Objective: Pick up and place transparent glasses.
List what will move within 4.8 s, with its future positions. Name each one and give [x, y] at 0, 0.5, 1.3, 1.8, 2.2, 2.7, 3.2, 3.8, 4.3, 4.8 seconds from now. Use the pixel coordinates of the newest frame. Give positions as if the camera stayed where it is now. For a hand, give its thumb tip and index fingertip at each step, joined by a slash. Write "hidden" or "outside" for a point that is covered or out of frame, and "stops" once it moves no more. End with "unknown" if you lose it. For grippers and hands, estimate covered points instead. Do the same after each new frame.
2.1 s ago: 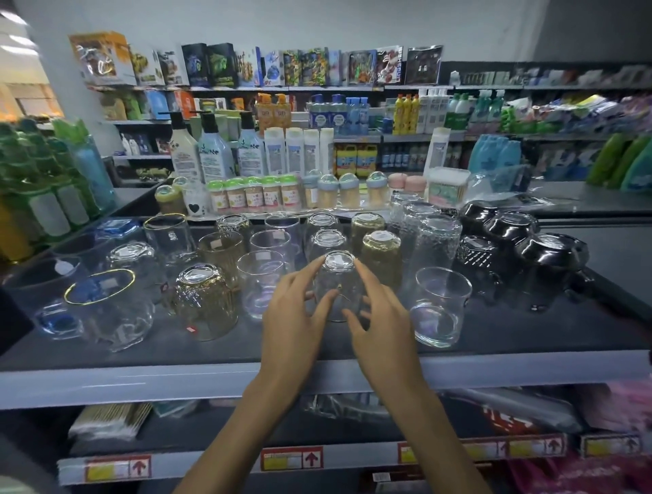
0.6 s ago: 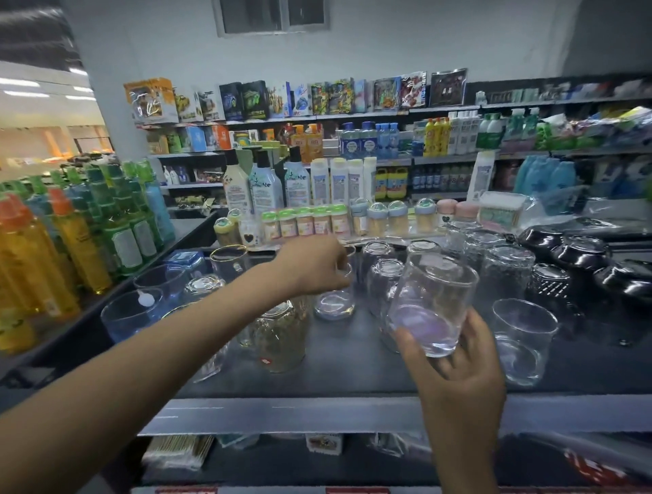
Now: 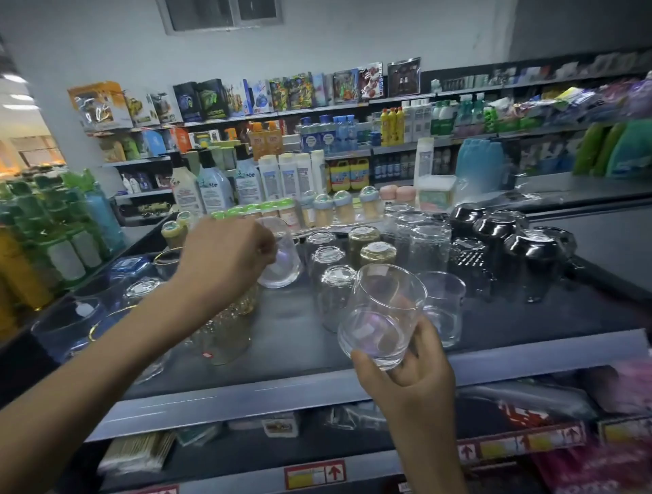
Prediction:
clear iridescent glass tumbler: [382, 316] outside outside [611, 333] [396, 285] [327, 287] [328, 281] [324, 279] [331, 271] hidden
clear iridescent glass tumbler: [277, 255] [558, 273] [520, 301] [504, 300] stops
clear iridescent glass tumbler: [288, 255] [288, 255] [288, 255] [288, 255] [288, 255] [284, 260] [274, 222] [233, 202] [249, 191] hidden
left hand: [271, 250]/[270, 252] [563, 278]/[554, 272] [532, 289]/[529, 292] [484, 280]/[480, 261] [286, 257]/[287, 242] [281, 262]/[278, 252] [273, 218]/[270, 219] [221, 178]/[242, 199] [247, 188]/[246, 193] unknown
right hand: [355, 361]/[383, 307] [630, 395]/outside outside [608, 397]/[612, 311] [380, 329]/[391, 269] [297, 316]/[341, 265] [311, 311]/[332, 263] [307, 306]/[332, 269] [311, 286]/[351, 262] unknown

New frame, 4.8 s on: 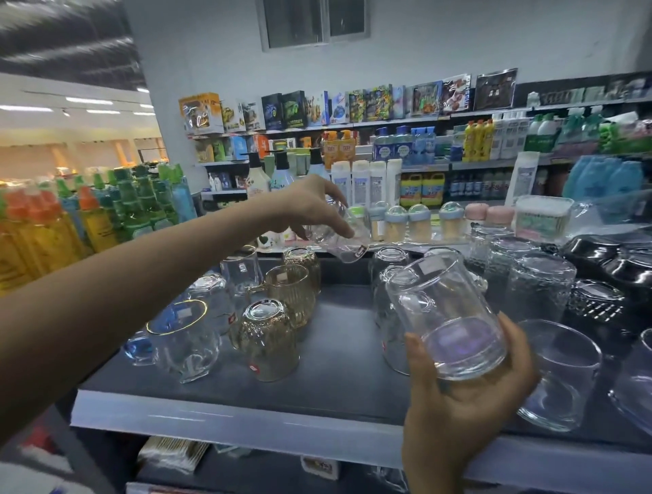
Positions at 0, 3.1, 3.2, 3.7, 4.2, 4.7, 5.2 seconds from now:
clear iridescent glass tumbler: hidden [433, 310] [417, 302] [346, 256] [346, 295] stops

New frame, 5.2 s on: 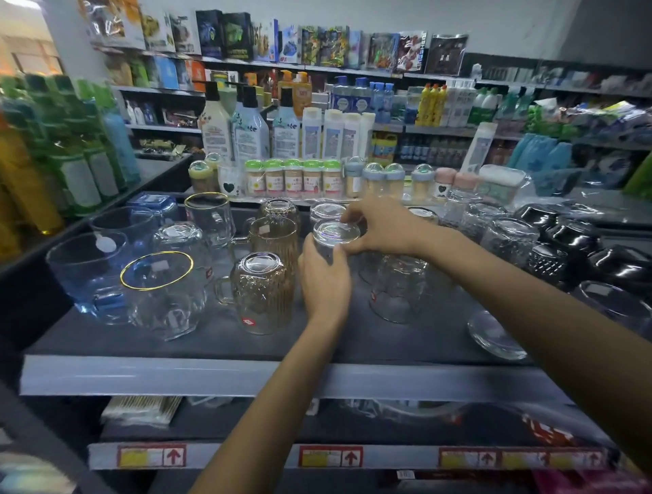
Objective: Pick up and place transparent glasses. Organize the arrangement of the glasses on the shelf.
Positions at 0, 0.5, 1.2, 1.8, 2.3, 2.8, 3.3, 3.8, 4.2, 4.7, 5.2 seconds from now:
clear glass tumbler with red sticker: [501, 328] [501, 328] [501, 328] [501, 328] [501, 328] [498, 313] [493, 278] [399, 252] [347, 257] [341, 270] [344, 272]
left hand: [336, 245]/[310, 232] [339, 252]/[305, 230] [343, 254]/[316, 222] [347, 253]/[315, 224] [566, 329]/[528, 267] [554, 324]/[513, 274] [528, 286]/[471, 252] [381, 276]/[357, 261] [355, 306]/[310, 253] [344, 291]/[304, 250] [348, 290]/[315, 261]
right hand: [336, 249]/[343, 219] [340, 253]/[336, 220] [360, 239]/[330, 211] [362, 235]/[345, 202] [612, 314]/[609, 293] [518, 352]/[556, 298] [529, 319]/[561, 262] [407, 288]/[425, 212] [349, 275]/[341, 212] [332, 290]/[323, 240] [339, 287]/[330, 248]

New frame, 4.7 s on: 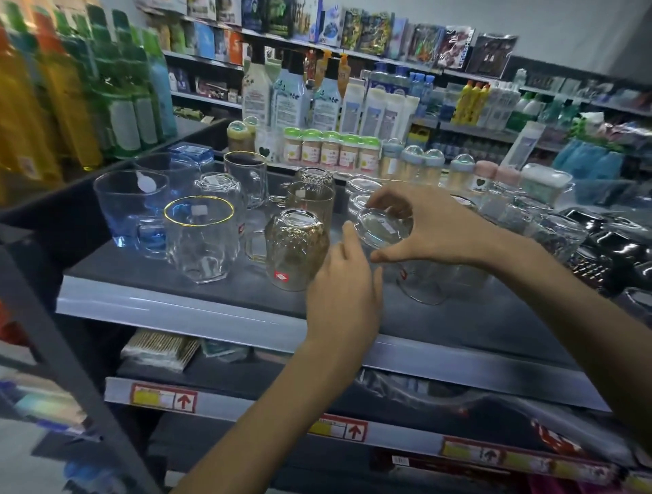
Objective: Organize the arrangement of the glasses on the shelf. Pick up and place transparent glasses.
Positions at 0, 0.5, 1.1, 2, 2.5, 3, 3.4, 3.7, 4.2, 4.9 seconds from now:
clear iridescent glass tumbler: [638, 308] [638, 308] [638, 308] [638, 308] [638, 308] [638, 308] outside outside [518, 294] [403, 283]
left hand: [380, 261]/[344, 215] [384, 262]/[353, 229] [391, 260]/[349, 222] [388, 257]/[347, 217] [402, 277]/[361, 229] outside outside/[651, 283] outside [503, 272]/[485, 274] [378, 325]/[357, 275]
right hand: [369, 258]/[365, 208] [376, 257]/[370, 217] [385, 235]/[380, 205] [384, 236]/[377, 221] [424, 237]/[421, 212] outside [638, 369]/[650, 337] outside [556, 330]/[569, 242] [388, 320]/[399, 246]

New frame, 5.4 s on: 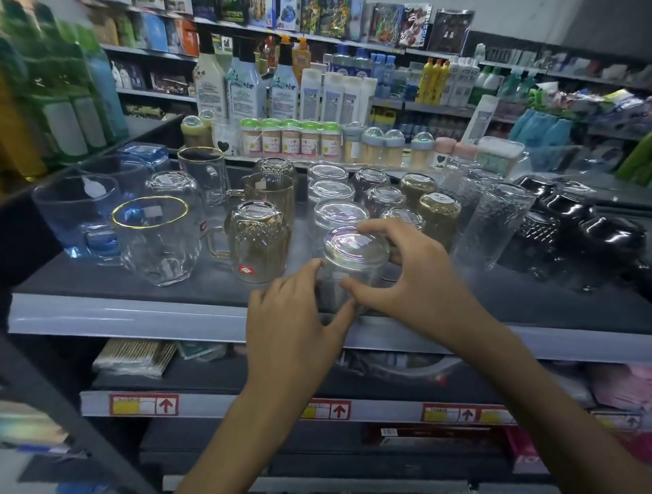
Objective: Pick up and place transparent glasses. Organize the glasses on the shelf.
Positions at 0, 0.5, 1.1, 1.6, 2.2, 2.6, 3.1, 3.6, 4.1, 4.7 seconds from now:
amber textured glass mug: [257, 240] [257, 240] [257, 240] [257, 240] [257, 240] [257, 240] [267, 236] [249, 173] [344, 102] [314, 77]
amber textured glass mug: [270, 194] [270, 194] [270, 194] [270, 194] [270, 194] [270, 194] [270, 194] [270, 198] [270, 202] [269, 208]
left hand: [356, 298]/[324, 262] [339, 320]/[318, 286] [364, 284]/[329, 248] [369, 284]/[329, 244] [283, 264]/[277, 233] [269, 259]/[271, 195] [261, 250]/[282, 200] [239, 187]/[268, 115] [269, 204]/[273, 155] [266, 225]/[260, 190]
right hand: [343, 282]/[356, 231] [355, 309]/[369, 234] [360, 290]/[382, 227] [364, 289]/[381, 233] [357, 259]/[361, 206] [285, 249]/[283, 194] [273, 267]/[293, 197] [208, 202]/[288, 116] [297, 131]/[362, 62] [296, 92]/[303, 32]

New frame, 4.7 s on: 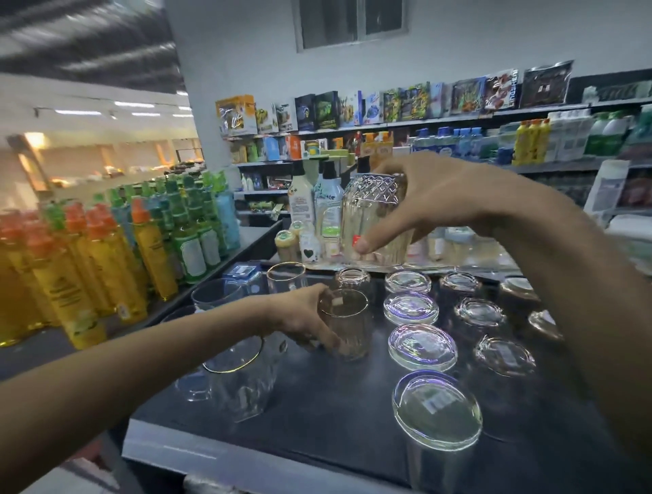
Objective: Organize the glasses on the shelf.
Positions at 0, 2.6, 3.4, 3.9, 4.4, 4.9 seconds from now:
amber textured glass mug: [376, 218] [406, 225] [399, 231] [403, 234] [350, 258] [283, 302]
amber textured glass mug: [345, 323] [330, 339] [346, 325] [349, 325] [319, 327] [319, 327]
left hand: [340, 349]/[335, 307] [361, 321]/[326, 304] [357, 324]/[348, 287] [355, 330]/[341, 288] [281, 331]/[246, 283] [246, 388]/[228, 351]
right hand: [354, 248]/[365, 177] [400, 242]/[401, 180] [387, 257]/[381, 195] [385, 255]/[380, 214] [346, 295]/[326, 216] [268, 344]/[286, 250]

